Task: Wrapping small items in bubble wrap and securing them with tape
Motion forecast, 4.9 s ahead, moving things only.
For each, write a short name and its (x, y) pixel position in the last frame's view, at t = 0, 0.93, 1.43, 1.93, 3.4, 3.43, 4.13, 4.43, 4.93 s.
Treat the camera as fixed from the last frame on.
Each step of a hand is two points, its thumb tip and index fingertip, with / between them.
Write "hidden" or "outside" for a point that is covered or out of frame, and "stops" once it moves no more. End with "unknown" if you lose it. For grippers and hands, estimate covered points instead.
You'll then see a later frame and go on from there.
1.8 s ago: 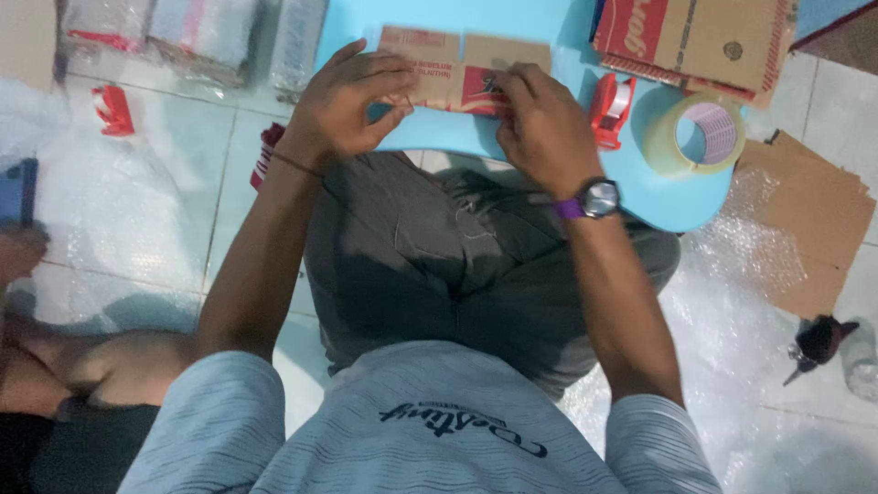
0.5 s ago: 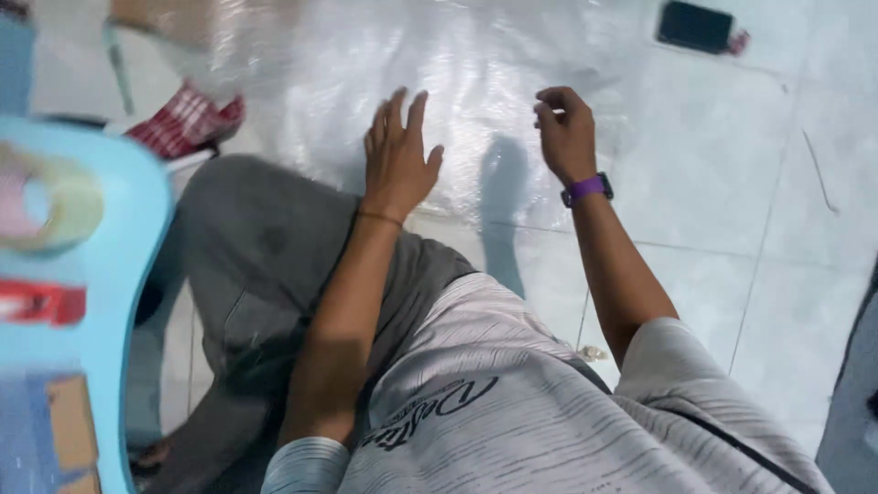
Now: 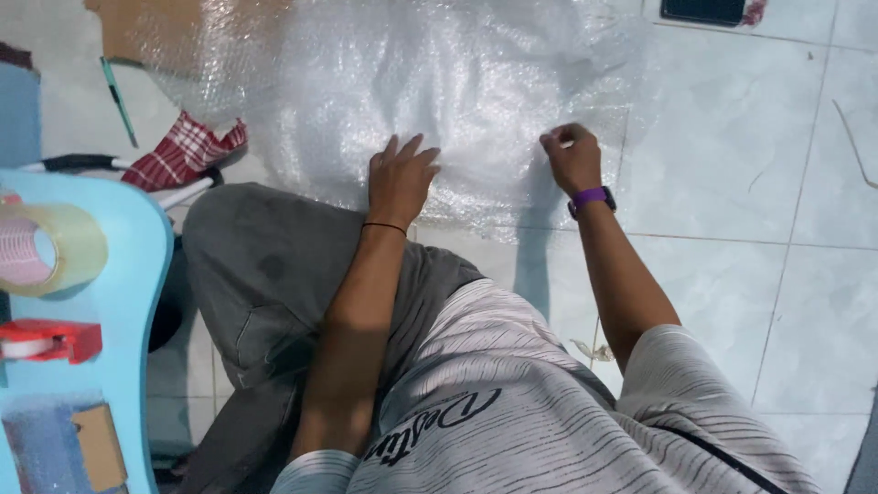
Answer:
clear bubble wrap sheet: (453, 103) (526, 137) (535, 130) (562, 117) (436, 123) (434, 122) (431, 135) (389, 124) (383, 121)
left hand: (436, 168)/(439, 151) (446, 130)/(471, 112) unknown
right hand: (545, 134)/(556, 131) (665, 164)/(670, 153) (713, 163)/(681, 155) (638, 152)/(576, 158) (558, 158)/(564, 119) (556, 155)/(560, 130) (572, 134)/(610, 86) (683, 131)/(688, 123) (511, 95)/(502, 60)

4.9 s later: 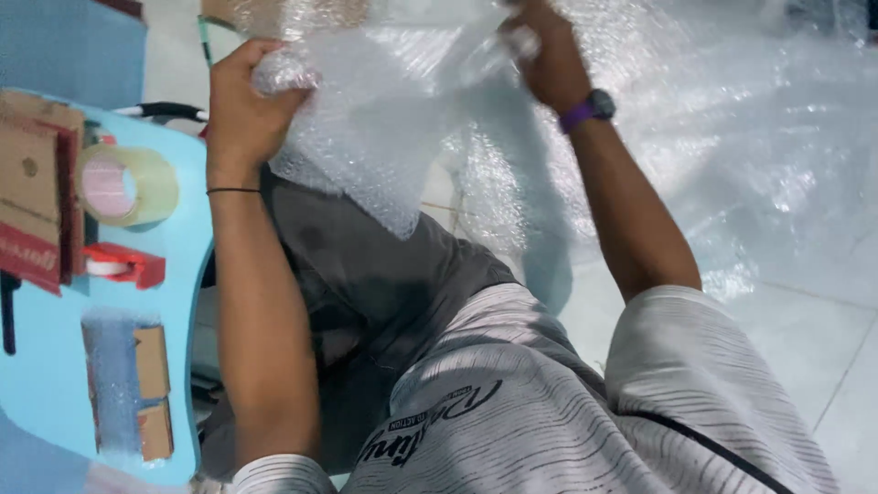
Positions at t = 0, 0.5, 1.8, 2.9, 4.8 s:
clear bubble wrap sheet: (384, 117) (448, 45) (556, 140) (575, 130) (368, 273)
left hand: (308, 79)/(292, 50) (371, 28)/outside (447, 164)/(464, 165) (476, 190)/(466, 170) outside
right hand: (529, 54)/(510, 18) outside/(758, 12) (536, 186)/(537, 190) (626, 114)/(659, 135) (358, 197)/(353, 202)

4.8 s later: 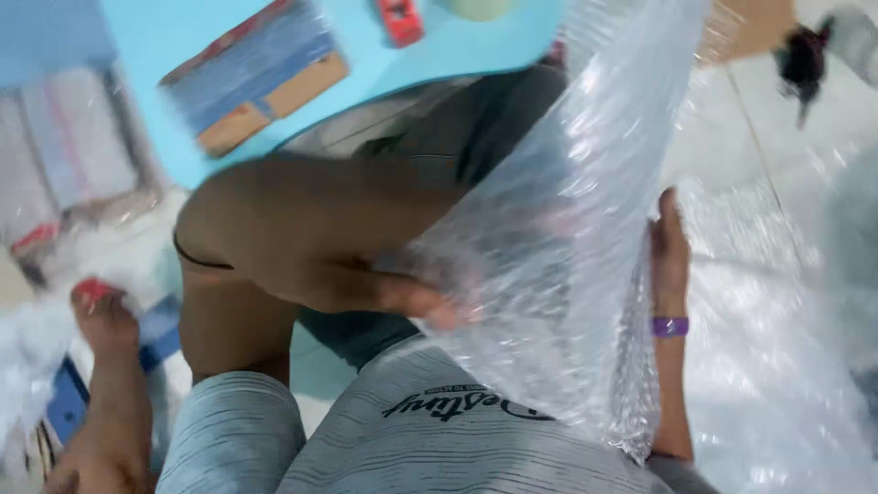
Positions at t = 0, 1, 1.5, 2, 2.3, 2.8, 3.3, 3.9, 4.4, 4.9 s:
blue bubble-wrapped item in folded cardboard: (255, 80) (255, 80) (255, 80) (255, 80) (255, 80) (269, 91) (303, 114) (344, 159) (289, 119) (297, 116)
clear bubble wrap sheet: (576, 240) (450, 104) (333, 81) (248, 66) (233, 62) (224, 48) (248, 73) (284, 92) (245, 115) (245, 115)
left hand: (132, 250)/(136, 266) (128, 143)/(124, 127) outside (148, 108)/(97, 86) (151, 123)/(115, 106) (158, 127)/(142, 115) (146, 116)/(163, 132) (211, 124)/(173, 117) (183, 163)/(165, 127) (289, 194)/(233, 131)
right hand: (669, 199)/(634, 193) (652, 30)/(662, 22) outside unknown

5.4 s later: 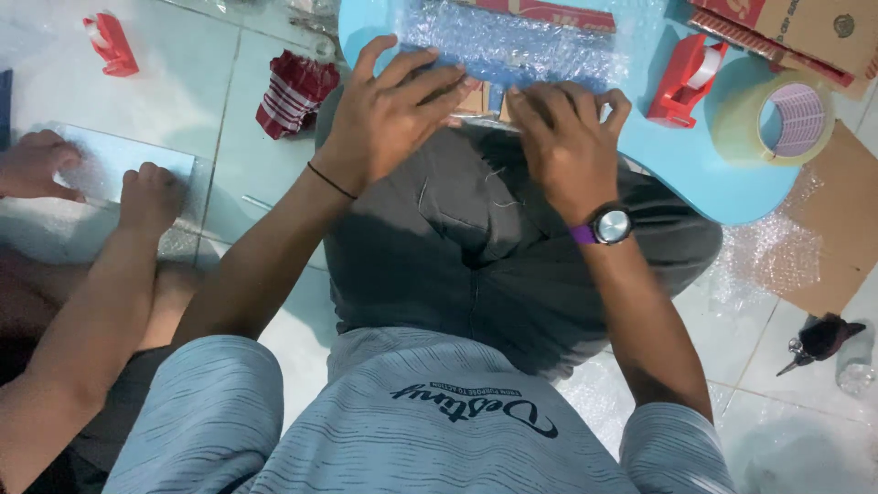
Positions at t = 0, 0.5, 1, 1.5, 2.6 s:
blue bubble-wrapped item in folded cardboard: (508, 58) (508, 47) (511, 45) (509, 46) (592, 78)
clear bubble wrap sheet: (508, 48) (512, 45) (511, 56) (508, 60) (501, 76)
left hand: (452, 102)/(467, 82) (460, 92)/(466, 94) (479, 134)/(474, 107) (454, 122)/(473, 119) outside
right hand: (523, 111)/(512, 91) (514, 121)/(516, 98) (515, 127)/(520, 117) (509, 142)/(522, 135) (667, 96)/(684, 23)

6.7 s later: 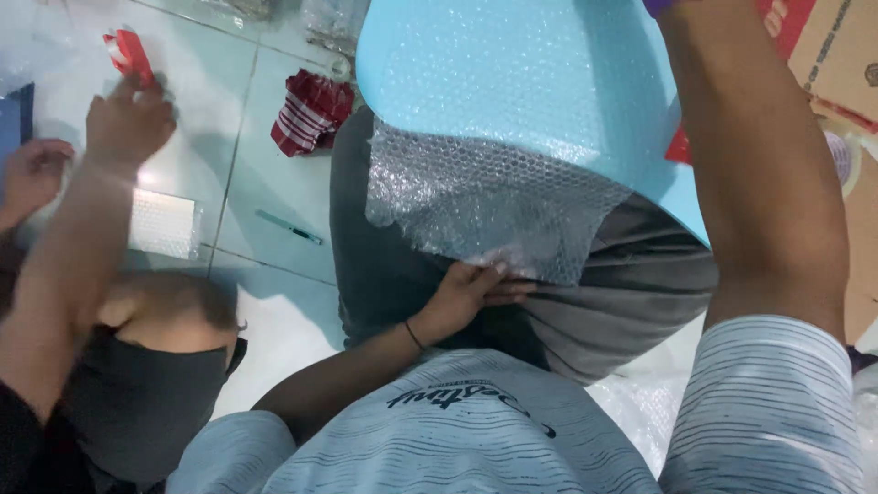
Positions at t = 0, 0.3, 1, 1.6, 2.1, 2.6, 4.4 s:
blue bubble-wrapped item in folded cardboard: hidden (554, 93) (502, 196) (501, 218) (510, 223) (520, 218) (556, 67)
clear bubble wrap sheet: (501, 130) (478, 171) (494, 178) (498, 206) (503, 212) (524, 156) (573, 57)
left hand: (501, 269)/(516, 261) (503, 269)/(513, 283) (501, 295)/(497, 271) (442, 248)/(449, 243) (447, 288)/(473, 271) (107, 109)/(29, 139) (564, 75)/(563, 48)

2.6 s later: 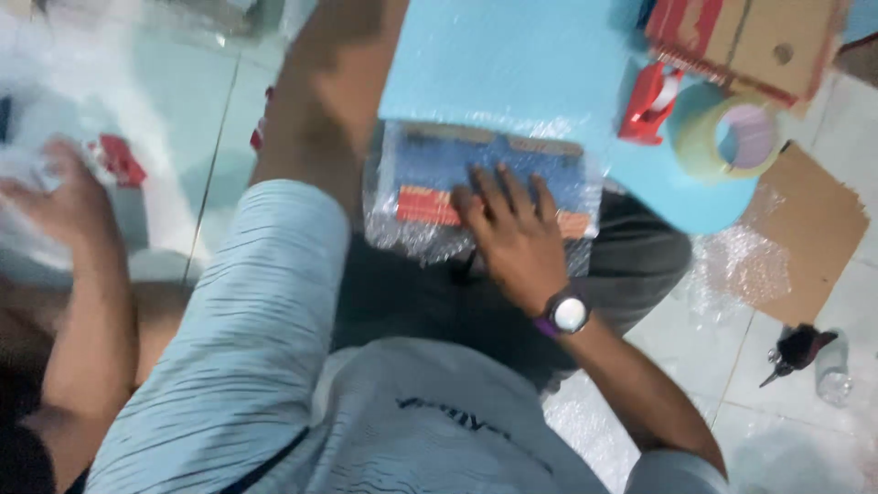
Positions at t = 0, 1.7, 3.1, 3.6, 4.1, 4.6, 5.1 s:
blue bubble-wrapped item in folded cardboard: (491, 182) (515, 54) (506, 80) (500, 81) (500, 81) (498, 78) (495, 72)
clear bubble wrap sheet: (491, 123) (527, 33) (499, 75) stops
left hand: (86, 117)/(2, 145) (522, 55)/(519, 30) (469, 114)/(468, 118) (478, 126)/(472, 113) (480, 125)/(472, 112) (478, 123)/(472, 113) (472, 103)/(470, 100)
right hand: (469, 213)/(459, 193) (484, 107)/(486, 60) (479, 142)/(486, 121) (486, 136)/(486, 126) (483, 135)/(486, 128) (487, 133)/(488, 130) (505, 95)/(506, 96)

